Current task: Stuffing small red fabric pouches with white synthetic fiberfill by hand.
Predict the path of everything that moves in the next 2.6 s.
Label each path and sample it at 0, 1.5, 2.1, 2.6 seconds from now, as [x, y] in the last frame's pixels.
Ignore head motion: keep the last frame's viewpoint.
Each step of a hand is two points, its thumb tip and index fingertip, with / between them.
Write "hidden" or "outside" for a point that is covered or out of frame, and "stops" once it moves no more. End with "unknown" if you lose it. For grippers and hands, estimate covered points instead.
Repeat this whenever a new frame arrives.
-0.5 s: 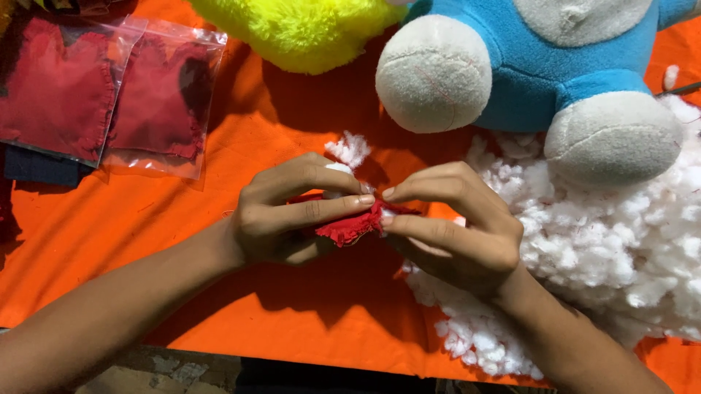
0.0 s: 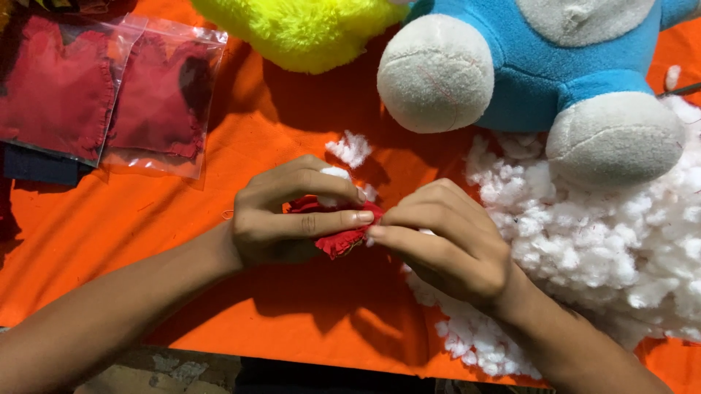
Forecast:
small red fabric pouch: [342, 228] [360, 226] [369, 241] [367, 230]
small white fiberfill tuft: [335, 175] [337, 170] [345, 186] [340, 178]
left hand: [356, 230]/[370, 216] [345, 219]/[375, 203] [366, 241]/[386, 227] [364, 231]/[377, 212]
right hand: [387, 247]/[372, 225] [384, 230]/[389, 229] [378, 244]/[385, 236] [385, 234]/[386, 217]

